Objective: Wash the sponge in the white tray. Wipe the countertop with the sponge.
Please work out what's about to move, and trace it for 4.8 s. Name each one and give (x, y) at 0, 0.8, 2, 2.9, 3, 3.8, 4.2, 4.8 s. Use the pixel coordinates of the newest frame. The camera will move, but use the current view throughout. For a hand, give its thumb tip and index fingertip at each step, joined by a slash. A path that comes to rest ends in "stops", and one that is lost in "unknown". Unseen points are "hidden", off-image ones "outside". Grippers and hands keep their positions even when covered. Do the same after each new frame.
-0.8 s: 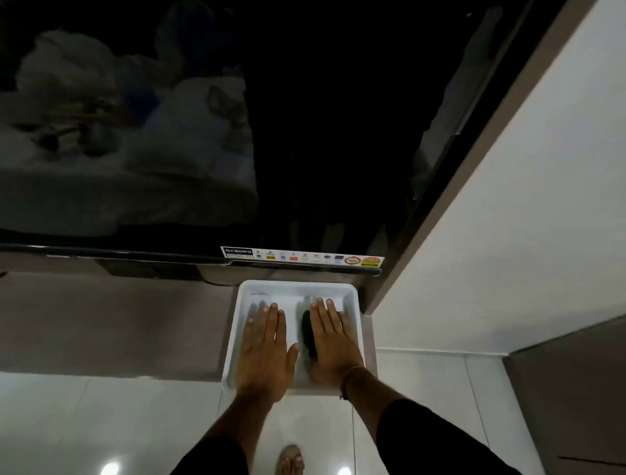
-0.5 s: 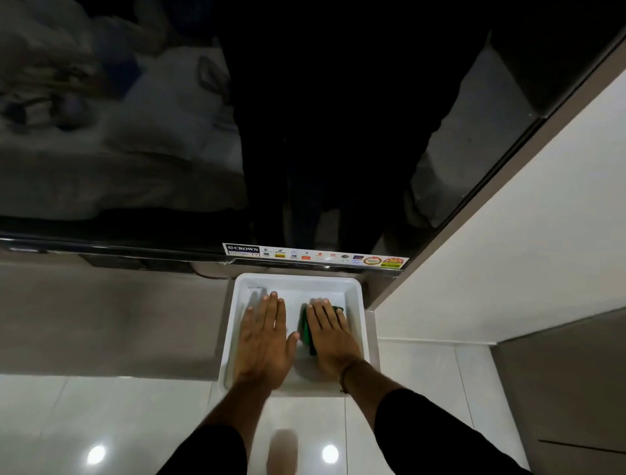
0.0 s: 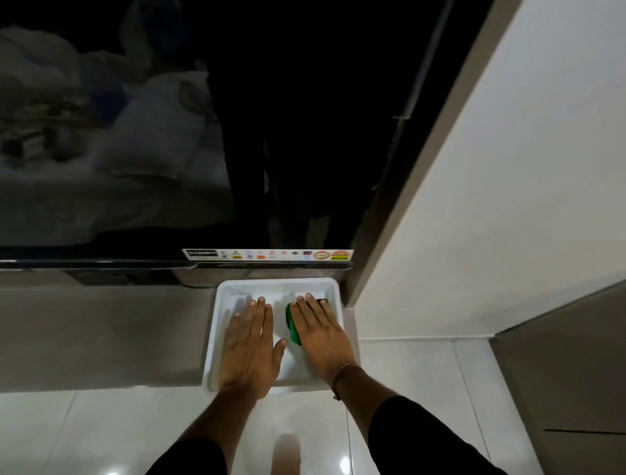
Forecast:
green sponge: (294, 323) outside outside outside outside outside outside outside
left hand: (284, 335)/(265, 305) outside outside outside outside outside outside outside
right hand: (303, 335)/(298, 302) outside outside outside outside outside outside outside

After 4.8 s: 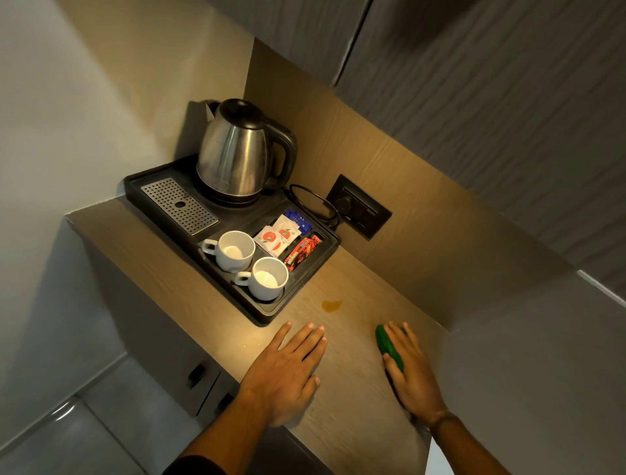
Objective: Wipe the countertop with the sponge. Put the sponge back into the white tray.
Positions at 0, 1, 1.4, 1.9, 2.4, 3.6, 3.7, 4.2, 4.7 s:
green sponge: (388, 345) (360, 318) (365, 344) (377, 367) (384, 374) outside outside hidden hidden
left hand: (322, 377)/(325, 335) (322, 375)/(326, 335) (322, 376)/(326, 335) (321, 376)/(326, 336) (317, 377)/(322, 338) outside outside unknown
right hand: (388, 354)/(387, 326) (360, 326)/(356, 299) (369, 354)/(359, 324) (380, 370)/(377, 339) (382, 382)/(390, 352) outside outside unknown

